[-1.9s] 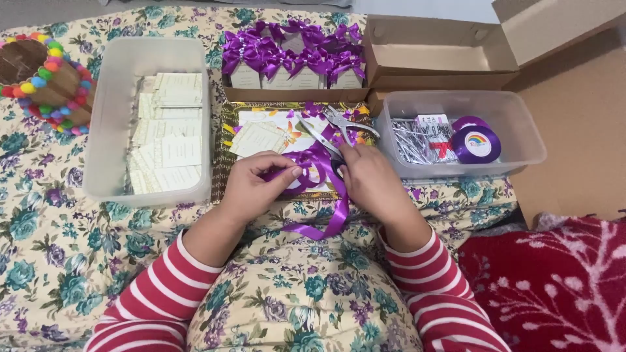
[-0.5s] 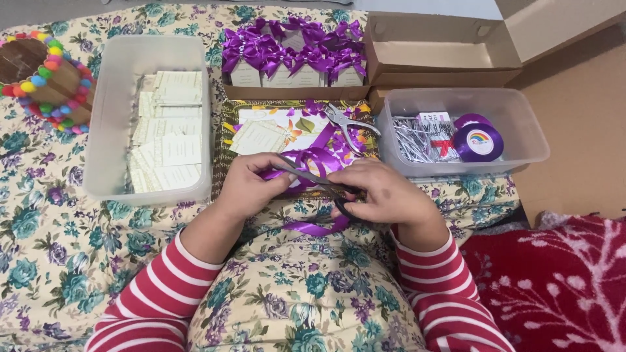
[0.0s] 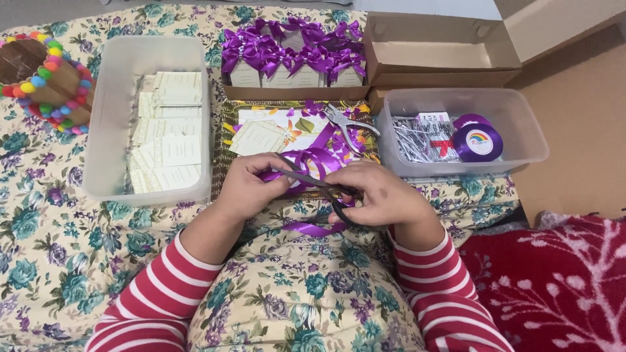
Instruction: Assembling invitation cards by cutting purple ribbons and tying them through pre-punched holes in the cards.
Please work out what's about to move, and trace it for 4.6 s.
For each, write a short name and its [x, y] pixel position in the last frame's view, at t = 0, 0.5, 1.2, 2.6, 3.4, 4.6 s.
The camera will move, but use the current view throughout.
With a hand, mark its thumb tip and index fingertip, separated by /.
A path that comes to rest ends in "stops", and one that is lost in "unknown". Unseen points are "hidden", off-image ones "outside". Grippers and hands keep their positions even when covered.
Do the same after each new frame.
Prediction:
black-handled scissors: [320, 184] [323, 183] [319, 184] [317, 182] [328, 155] [312, 144]
short purple satin ribbon piece: [284, 174] [282, 173] [284, 175] [286, 174] [295, 169] [303, 181]
left hand: [293, 181]/[295, 175] [293, 178]/[293, 172] [296, 181]/[298, 174] [298, 179]/[296, 173] [291, 168]/[300, 144] [293, 186]/[300, 183]
right hand: [327, 222]/[317, 184] [332, 218]/[323, 184] [326, 219]/[316, 182] [331, 211]/[318, 180] [338, 168]/[334, 164] [321, 192]/[319, 187]

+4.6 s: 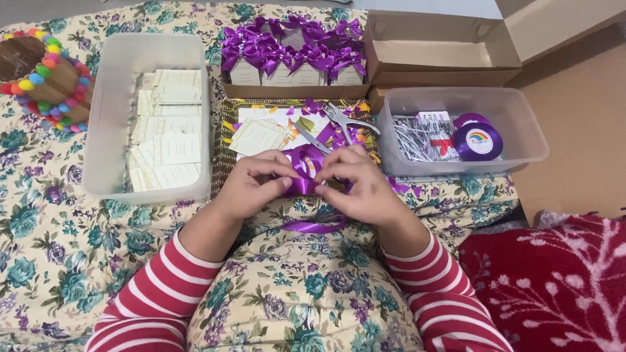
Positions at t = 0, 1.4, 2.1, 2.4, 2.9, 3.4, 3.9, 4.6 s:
short purple satin ribbon piece: [302, 179] [301, 165] stops
left hand: [293, 184]/[299, 181] [303, 181]/[294, 159] [301, 184]/[297, 150] [301, 183]/[294, 146] [301, 182]/[294, 151] [303, 185]/[295, 145] [302, 184]/[298, 156] [302, 183]/[297, 150]
right hand: [320, 189]/[318, 184] [305, 180]/[311, 155] [305, 179]/[306, 154] [310, 178]/[310, 148] [308, 178]/[301, 154] [314, 173]/[310, 143] [315, 180]/[305, 156] [306, 179]/[299, 154]

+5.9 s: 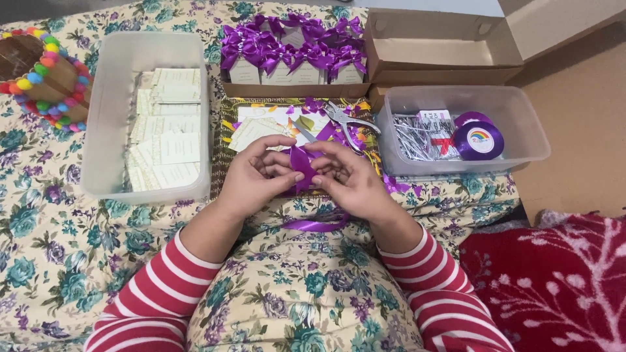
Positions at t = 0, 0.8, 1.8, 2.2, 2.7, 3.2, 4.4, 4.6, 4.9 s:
left hand: [299, 180]/[294, 141] [307, 185]/[305, 166] [303, 182]/[298, 147] [306, 176]/[305, 152] [297, 171]/[304, 156] [300, 175]/[303, 149] [296, 176]/[301, 160] stops
right hand: [309, 180]/[307, 141] [311, 182]/[302, 158] [313, 172]/[312, 157] [311, 172]/[309, 156] [305, 179]/[307, 148] [311, 177]/[308, 160] [418, 114]/[420, 103] [415, 135]/[413, 102] [417, 137]/[402, 111]

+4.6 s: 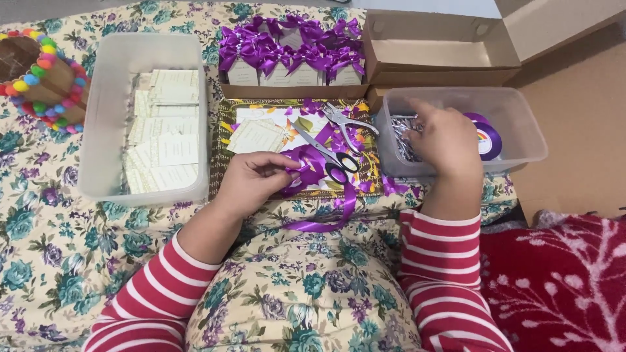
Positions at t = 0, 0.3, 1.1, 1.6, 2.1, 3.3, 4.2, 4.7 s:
silver twist tie: hidden hidden [413, 116] [319, 157] [295, 158] [296, 165] [299, 173] [302, 182]
left hand: [294, 178]/[299, 162] [294, 177]/[299, 162] [293, 177]/[297, 161] [297, 175]/[296, 157] [292, 167]/[288, 152] [299, 178]/[299, 162] [298, 186]/[297, 172] [296, 186]/[296, 174]
right hand: [413, 137]/[411, 104] [415, 138]/[400, 112] [422, 113]/[421, 107] [318, 165]/[320, 145] [302, 173]/[302, 162] [306, 166]/[301, 159] [308, 179]/[303, 169] [304, 179]/[292, 161]

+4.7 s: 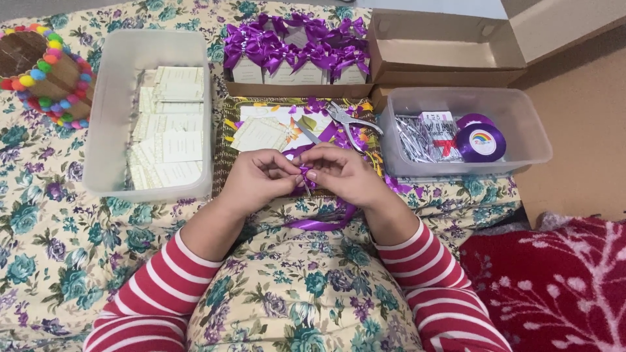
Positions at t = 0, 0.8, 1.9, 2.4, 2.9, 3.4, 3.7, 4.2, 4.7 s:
silver twist tie: [305, 180] [307, 181] [308, 176] [303, 171] [304, 168] [304, 166] [305, 169] [304, 180] [298, 175]
left hand: [298, 184]/[298, 172] [298, 179]/[294, 166] [303, 177]/[301, 165] [302, 177]/[297, 162] [301, 172]/[300, 160] [302, 170]/[304, 153] [303, 171]/[304, 157] [302, 176]/[302, 162] [297, 171]/[295, 159]
right hand: [307, 177]/[296, 159] [305, 179]/[301, 169] [309, 162]/[306, 160] [305, 178]/[304, 157] [302, 178]/[302, 158] [306, 175]/[306, 159] [306, 173]/[305, 160] [304, 163]/[303, 162] [305, 185]/[308, 154]

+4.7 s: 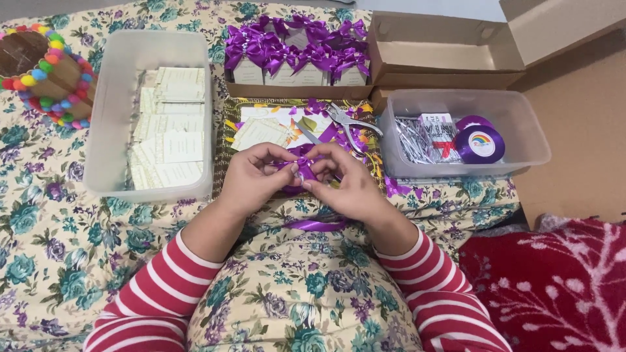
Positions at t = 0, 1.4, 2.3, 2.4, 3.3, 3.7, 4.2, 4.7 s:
left hand: [298, 172]/[296, 161] [298, 172]/[295, 164] [294, 171]/[294, 159] [293, 171]/[293, 160] [304, 178]/[304, 169] [306, 183]/[305, 177] [299, 180]/[290, 177] [295, 165]/[298, 159]
right hand: [305, 186]/[309, 156] [308, 176]/[306, 168] [297, 179]/[302, 180] [296, 180]/[301, 181] [312, 167]/[311, 168] [309, 170]/[309, 171] [308, 165]/[306, 167] [307, 171]/[303, 166]

